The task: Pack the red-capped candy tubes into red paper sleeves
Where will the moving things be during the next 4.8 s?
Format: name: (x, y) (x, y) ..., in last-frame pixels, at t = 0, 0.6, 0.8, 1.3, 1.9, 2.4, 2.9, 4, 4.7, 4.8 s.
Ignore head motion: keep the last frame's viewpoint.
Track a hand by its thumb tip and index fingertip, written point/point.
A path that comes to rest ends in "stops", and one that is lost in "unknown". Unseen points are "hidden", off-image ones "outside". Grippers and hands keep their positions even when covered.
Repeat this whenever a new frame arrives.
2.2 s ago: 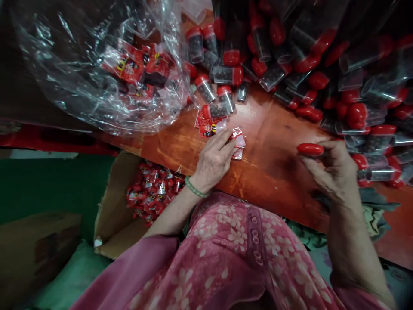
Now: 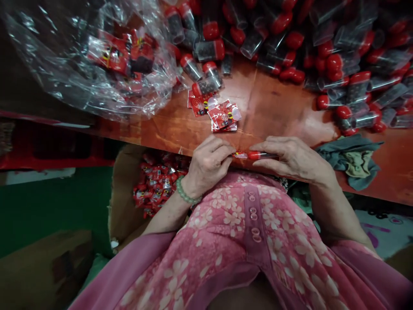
red-capped clear candy tube: (262, 156) (257, 163) (253, 168) (247, 165) (249, 164) (249, 162) (246, 168) (242, 149) (227, 140) (225, 139)
red printed sleeve: (239, 156) (232, 163) (232, 169) (232, 163) (234, 165) (237, 162) (235, 168) (221, 136) (210, 129) (209, 131)
left hand: (231, 152)/(236, 154) (233, 162)/(232, 165) (239, 173)/(234, 172) (240, 169)/(241, 166) (243, 170)/(239, 170) (242, 166)/(241, 164) (244, 172)/(242, 171) (235, 146)/(239, 144) (221, 130)/(230, 135) (221, 133)/(231, 138)
right hand: (254, 164)/(247, 157) (247, 172)/(242, 165) (244, 176)/(241, 172) (241, 172)/(244, 171) (252, 166)/(249, 166) (252, 164)/(248, 163) (248, 170)/(246, 169) (240, 157)/(240, 155) (231, 149)/(228, 142) (233, 147)/(232, 142)

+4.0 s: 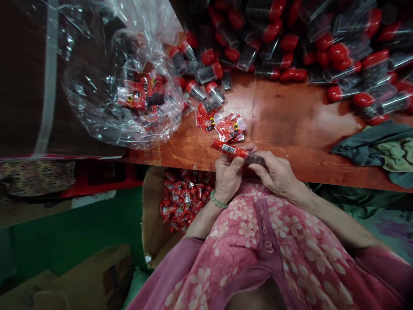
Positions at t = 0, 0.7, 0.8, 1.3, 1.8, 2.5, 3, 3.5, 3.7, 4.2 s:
red-capped clear candy tube: (250, 158) (234, 150) (232, 150) (227, 159) (193, 179) hidden hidden hidden hidden hidden
red printed sleeve: (227, 149) (218, 145) (218, 147) (221, 158) (189, 179) hidden hidden hidden hidden hidden
left hand: (242, 156)/(247, 153) (226, 143)/(237, 145) (226, 146)/(238, 148) (229, 162)/(237, 157) (197, 178)/(200, 174) (237, 140)/(236, 123) (236, 130)/(237, 132) (237, 131)/(238, 134) stops
right hand: (250, 166)/(250, 163) (239, 159)/(236, 152) (240, 157)/(240, 152) (232, 167)/(246, 162) (232, 178)/(237, 176) (246, 131)/(237, 123) (258, 127)/(251, 125) (280, 82)/(285, 75) (285, 92)/(284, 93) (269, 104)/(275, 82)

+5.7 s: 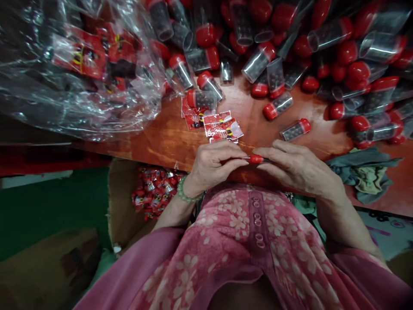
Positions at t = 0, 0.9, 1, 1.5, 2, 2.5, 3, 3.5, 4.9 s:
red-capped clear candy tube: (261, 160) (259, 164) (259, 164) (260, 164) (258, 150) (241, 147) (246, 146) (242, 144) (245, 139)
red printed sleeve: (245, 158) (238, 162) (238, 163) (243, 164) (232, 139) (216, 128) (221, 125) (222, 121) (235, 129)
left hand: (249, 163)/(251, 160) (251, 166)/(250, 163) (252, 167)/(251, 165) (250, 164)/(250, 158) (243, 151)/(242, 160) (230, 138)/(235, 146) (228, 142)/(239, 145) (238, 132)/(244, 135) (250, 139)/(252, 155)
right hand: (259, 168)/(251, 155) (252, 171)/(244, 166) (254, 171)/(246, 167) (253, 172)/(242, 164) (249, 154)/(246, 142) (241, 157)/(238, 136) (245, 160)/(247, 130) (238, 155)/(245, 123) (245, 152)/(248, 122)

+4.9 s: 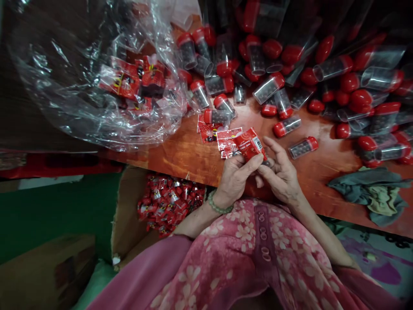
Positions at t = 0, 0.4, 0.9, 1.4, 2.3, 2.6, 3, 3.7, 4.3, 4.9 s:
red-capped clear candy tube: (257, 154) (255, 159) (252, 163) (185, 188) hidden hidden hidden hidden hidden hidden
red printed sleeve: (250, 146) (249, 153) (249, 159) (185, 190) hidden hidden hidden hidden hidden hidden
red-capped clear candy tube: (303, 147) (303, 147) (303, 147) (303, 147) (303, 147) (305, 144) (297, 152) (300, 156) (286, 162) (274, 159)
red printed sleeve: (238, 147) (238, 147) (238, 147) (238, 147) (239, 144) (239, 149) (238, 145) (260, 171) (246, 169) (251, 170)
left hand: (263, 156)/(263, 170) (253, 153)/(255, 164) (255, 162)/(260, 164) (191, 196)/(193, 190) (240, 156)/(242, 155) (246, 159)/(244, 152) (242, 149)/(239, 152) (265, 182)/(258, 177) (261, 177)/(253, 173) (265, 177)/(262, 173)
right hand: (258, 167)/(260, 139) (256, 177)/(255, 149) (252, 180)/(258, 161) (246, 171)/(244, 158) (251, 159)/(243, 157) (295, 158)/(288, 151) (302, 157)/(294, 146) (292, 166)/(316, 143) (275, 171)/(300, 155) (264, 164)/(280, 148)

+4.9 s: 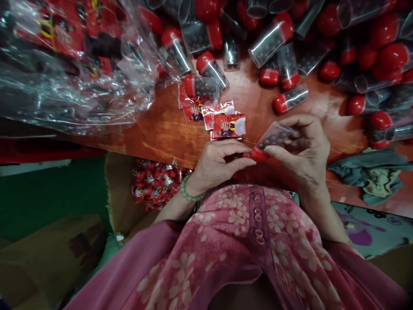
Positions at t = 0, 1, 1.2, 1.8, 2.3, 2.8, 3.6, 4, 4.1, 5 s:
red-capped clear candy tube: (271, 141) (259, 149) (261, 154) (261, 172) (268, 179) (244, 178) (250, 165) (244, 170) (243, 172) (122, 199)
red printed sleeve: (244, 155) (245, 171) (249, 176) (246, 193) (239, 193) (212, 173) (222, 157) (227, 168) (230, 173) (122, 201)
left hand: (260, 164)/(257, 158) (263, 166)/(257, 166) (263, 167)/(260, 173) (262, 198)/(260, 186) (249, 201)/(243, 170) (236, 188)/(242, 174) (251, 170)/(253, 151) (253, 183)/(258, 171) (255, 189)/(258, 177) (139, 200)/(126, 198)
right hand: (260, 149)/(280, 129) (256, 152)/(265, 140) (260, 155)/(267, 144) (262, 176)/(270, 159) (273, 190)/(280, 173) (246, 195)/(243, 178) (250, 179)/(246, 175) (237, 194)/(243, 174) (237, 200)/(248, 180) (235, 150)/(231, 138)

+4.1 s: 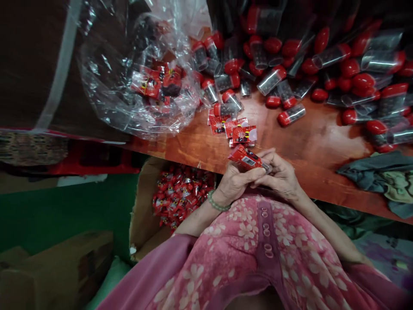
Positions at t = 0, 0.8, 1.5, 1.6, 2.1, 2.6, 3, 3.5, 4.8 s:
red-capped clear candy tube: (256, 163) (156, 194) hidden hidden hidden hidden hidden hidden hidden
red printed sleeve: (245, 159) (155, 196) hidden hidden hidden hidden hidden hidden hidden
red-capped clear candy tube: (292, 115) (292, 115) (292, 115) (292, 115) (287, 116) (279, 143) (272, 156) (278, 162) (270, 159)
red printed sleeve: (244, 134) (243, 133) (250, 130) (249, 133) (244, 131) (257, 145) (255, 156) (257, 162) (249, 162)
left hand: (266, 169)/(268, 167) (167, 198)/(157, 195) (244, 136)/(251, 134) (243, 135)/(248, 135) (248, 132)/(248, 135) (255, 147)/(253, 147) (259, 159)/(253, 159) (258, 165)/(253, 164) (261, 163)/(254, 172)
right hand: (252, 182)/(261, 172) (248, 151)/(245, 142) (259, 140)/(251, 137) (276, 133)/(265, 129) (286, 120)/(279, 113) (280, 152)/(271, 141) (273, 161)/(263, 156) (272, 165)/(263, 166) (261, 162)/(258, 164)

